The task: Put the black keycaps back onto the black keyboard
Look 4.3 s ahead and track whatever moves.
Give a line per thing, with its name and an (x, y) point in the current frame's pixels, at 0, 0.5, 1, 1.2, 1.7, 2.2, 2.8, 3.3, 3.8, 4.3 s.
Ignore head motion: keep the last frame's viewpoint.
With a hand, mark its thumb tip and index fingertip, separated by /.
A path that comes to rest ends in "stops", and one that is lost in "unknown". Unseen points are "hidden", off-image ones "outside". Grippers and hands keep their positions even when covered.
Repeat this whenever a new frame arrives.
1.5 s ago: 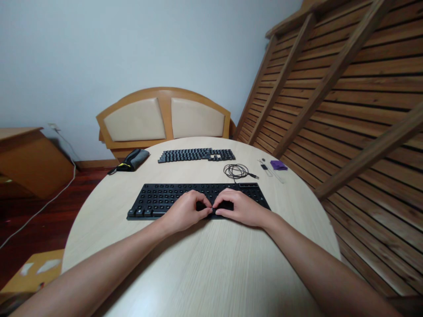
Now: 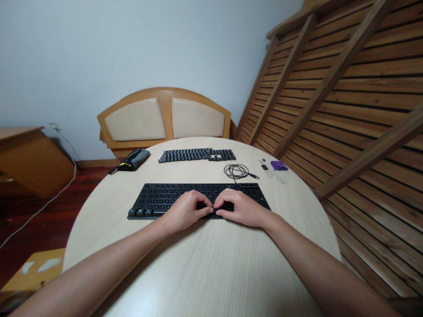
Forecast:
right hand: (218, 213)/(217, 212) (218, 214)/(217, 212) (217, 213)/(215, 211) (217, 214)/(215, 211) (216, 213)/(216, 211) (216, 213)/(215, 211) (215, 214)/(215, 212) (217, 210)/(215, 209) (215, 175)/(213, 169) (210, 165)/(208, 157)

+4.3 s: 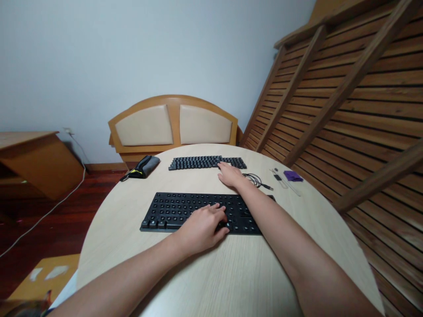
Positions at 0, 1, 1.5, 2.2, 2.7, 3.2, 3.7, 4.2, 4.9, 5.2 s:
black keycap: hidden (232, 203) (233, 213) (233, 222) (232, 223) (232, 224) stops
left hand: (226, 230)/(226, 224) (228, 224)/(224, 223) (225, 224)/(217, 228) (230, 221)/(233, 222) (229, 226)/(233, 222) (230, 228)/(231, 226) (230, 228)/(231, 227) (229, 227)/(230, 226) (231, 230)/(231, 226) (230, 231)/(231, 228)
right hand: (220, 174)/(218, 165) (233, 208)/(229, 201) (237, 215)/(230, 213) (235, 228)/(234, 222) (235, 230)/(234, 224) (236, 224)/(233, 224) (238, 229)/(234, 226) (236, 229)/(234, 227) (235, 233)/(234, 228) (235, 232)/(235, 230)

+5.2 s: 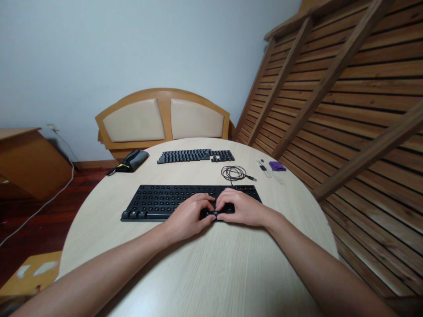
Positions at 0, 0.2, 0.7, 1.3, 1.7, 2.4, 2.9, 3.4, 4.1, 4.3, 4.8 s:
left hand: (214, 217)/(215, 214) (213, 217)/(215, 213) (213, 218)/(215, 213) (213, 218)/(215, 213) (213, 217)/(214, 215) (213, 217)/(215, 215) (213, 217)/(215, 215) (213, 217)/(215, 215) (213, 218)/(216, 213) (213, 218)/(215, 213) (216, 225)/(216, 197)
right hand: (217, 217)/(218, 215) (217, 217)/(217, 215) (217, 218)/(216, 215) (218, 217)/(217, 214) (218, 217)/(217, 214) (218, 217)/(216, 215) (218, 217)/(216, 214) (218, 217)/(216, 215) (218, 216)/(216, 214) (219, 214)/(215, 214) (228, 200)/(224, 181)

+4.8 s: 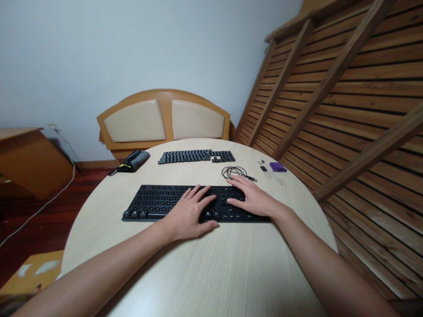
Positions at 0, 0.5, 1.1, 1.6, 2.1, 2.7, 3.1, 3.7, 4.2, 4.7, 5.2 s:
black keyboard: (194, 203) (189, 207) (189, 206) (189, 206) (189, 206) (189, 206) (187, 206) (186, 206) stops
black keycap: hidden hidden hidden hidden hidden (214, 161) (208, 172) (218, 209) (217, 212) stops
coiled black USB cable: (234, 173) (234, 173) (230, 174) (230, 174) (224, 174) stops
left hand: (217, 225)/(217, 197) (212, 225)/(210, 200) (211, 227)/(209, 201) (212, 226)/(210, 201) (212, 227)/(209, 201) (213, 227)/(210, 201) (208, 227)/(207, 201) (214, 216)/(215, 207) (213, 214)/(216, 211) (214, 216)/(216, 212) (215, 217)/(216, 213)
right hand: (228, 200)/(225, 182) (223, 202)/(221, 186) (236, 180)/(240, 178) (234, 173)/(237, 170) (228, 169)/(233, 166) (215, 160)/(214, 161) (209, 173)/(208, 172) (220, 212)/(216, 210) (218, 217)/(219, 215) stops

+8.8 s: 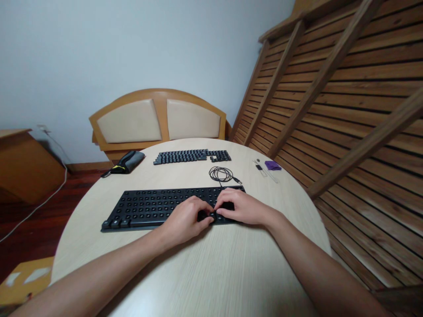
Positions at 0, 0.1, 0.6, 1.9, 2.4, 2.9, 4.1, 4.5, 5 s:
right hand: (218, 212)/(215, 213) (217, 213)/(215, 214) (216, 220)/(215, 217) (217, 219)/(216, 219) (217, 219)/(217, 218) (218, 219)/(216, 217) (222, 204)/(220, 206) (222, 192)/(220, 194) (215, 168)/(215, 164)

